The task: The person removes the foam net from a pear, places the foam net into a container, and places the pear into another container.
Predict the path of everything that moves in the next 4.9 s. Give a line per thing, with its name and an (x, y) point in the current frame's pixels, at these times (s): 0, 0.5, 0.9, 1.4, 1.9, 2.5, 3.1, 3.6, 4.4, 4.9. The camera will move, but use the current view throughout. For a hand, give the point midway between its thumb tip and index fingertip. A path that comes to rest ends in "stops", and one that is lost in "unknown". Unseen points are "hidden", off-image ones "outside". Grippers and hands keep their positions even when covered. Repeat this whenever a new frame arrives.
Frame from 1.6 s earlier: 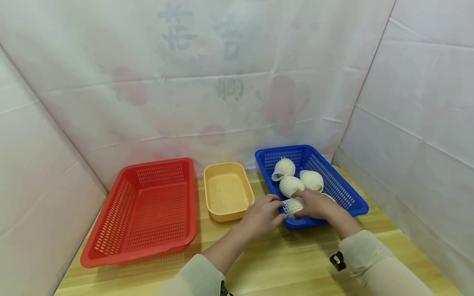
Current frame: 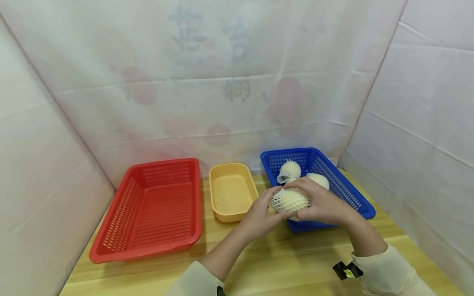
yellow pear: (293, 201) (281, 208) (276, 214) (265, 220) (254, 228) (244, 229) (245, 228) (243, 228) (242, 235) (242, 239)
white foam net: (290, 201) (278, 208) (274, 214) (263, 221) (253, 227) (244, 228) (245, 227) (243, 228) (242, 234) (242, 237)
left hand: (292, 200) (280, 207) (271, 213) (260, 216) (252, 215) (248, 218) (244, 220) (247, 225) (246, 232) (247, 236)
right hand: (294, 203) (282, 209) (278, 213) (269, 218) (258, 223) (246, 227) (247, 225) (244, 228) (242, 236) (242, 237)

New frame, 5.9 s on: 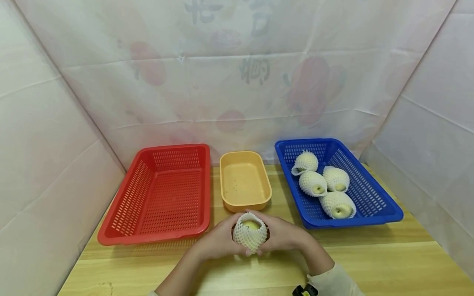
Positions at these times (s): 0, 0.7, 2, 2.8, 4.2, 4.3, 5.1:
white foam net: (250, 234) (249, 233) (249, 231) (252, 225) (253, 212) (254, 211) (258, 204)
left hand: (256, 237) (255, 236) (254, 233) (256, 227) (252, 218) (252, 219) (259, 229)
right hand: (254, 233) (254, 232) (255, 232) (257, 227) (264, 215) (264, 214) (270, 205)

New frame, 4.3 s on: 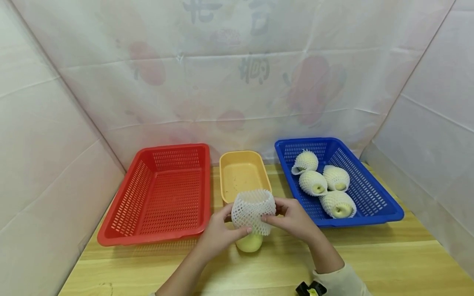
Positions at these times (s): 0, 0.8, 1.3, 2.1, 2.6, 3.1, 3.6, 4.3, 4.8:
yellow pear: (249, 239) (249, 240) (249, 238) (244, 237) stops
white foam net: (253, 211) (257, 204) (248, 183) (239, 168) (235, 170) (234, 172) stops
left hand: (252, 219) (259, 229) (257, 235) (253, 238) (247, 239) (247, 237) (248, 235) (250, 239) (250, 238)
right hand: (264, 214) (270, 205) (260, 183) (249, 164) (247, 165) (243, 172) (233, 174) (238, 220) (242, 237)

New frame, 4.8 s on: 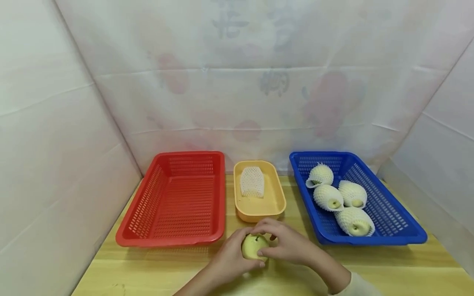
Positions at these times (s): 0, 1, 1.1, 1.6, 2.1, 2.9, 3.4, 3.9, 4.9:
yellow pear: (256, 247) (233, 227) (229, 226) (198, 212) (197, 217) (201, 221) stops
left hand: (264, 248) (242, 224) (238, 223) (206, 210) (205, 212) (208, 224) (207, 223) (206, 221) (214, 213)
right hand: (257, 247) (239, 223) (234, 221) (206, 211) (204, 217) (205, 226) (204, 227) (212, 219) (350, 197)

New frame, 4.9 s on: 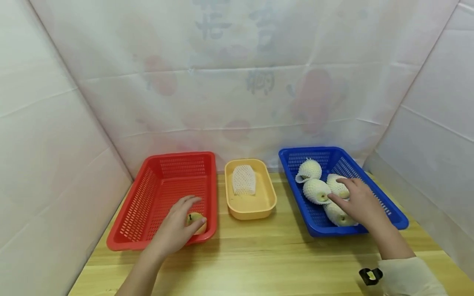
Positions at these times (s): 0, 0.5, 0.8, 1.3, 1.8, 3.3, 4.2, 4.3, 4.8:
yellow pear: (341, 213) (343, 212) (340, 210) (348, 206) (331, 206) (262, 221) (258, 241) stops
white foam net: (338, 213) (340, 212) (338, 210) (346, 204) (328, 201) (261, 216) (258, 239) stops
left hand: (206, 212) (235, 217) (274, 230) (314, 231) (320, 223) (263, 221) (264, 248) stops
right hand: (337, 189) (339, 206) (336, 211) (344, 202) (330, 210) (268, 218) (261, 247) (262, 248) (264, 250)

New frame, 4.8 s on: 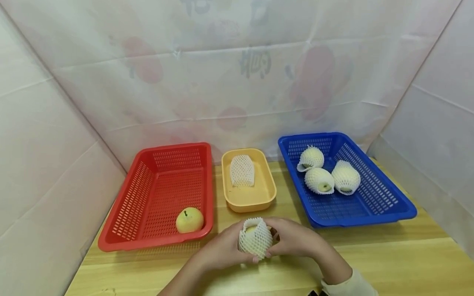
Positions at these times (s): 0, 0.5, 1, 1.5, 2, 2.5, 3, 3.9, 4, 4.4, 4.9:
white foam net: (256, 238) (253, 238) (253, 239) (253, 240) (254, 240) (254, 239) (254, 238) (255, 235) (255, 235) (255, 233) (256, 229)
left hand: (263, 244) (263, 243) (261, 238) (259, 239) (260, 236) (259, 235) (259, 239) (259, 236) stops
right hand: (264, 246) (261, 244) (259, 242) (260, 242) (260, 238) (259, 242) (261, 242) (260, 236) (260, 236) (264, 236) (265, 231)

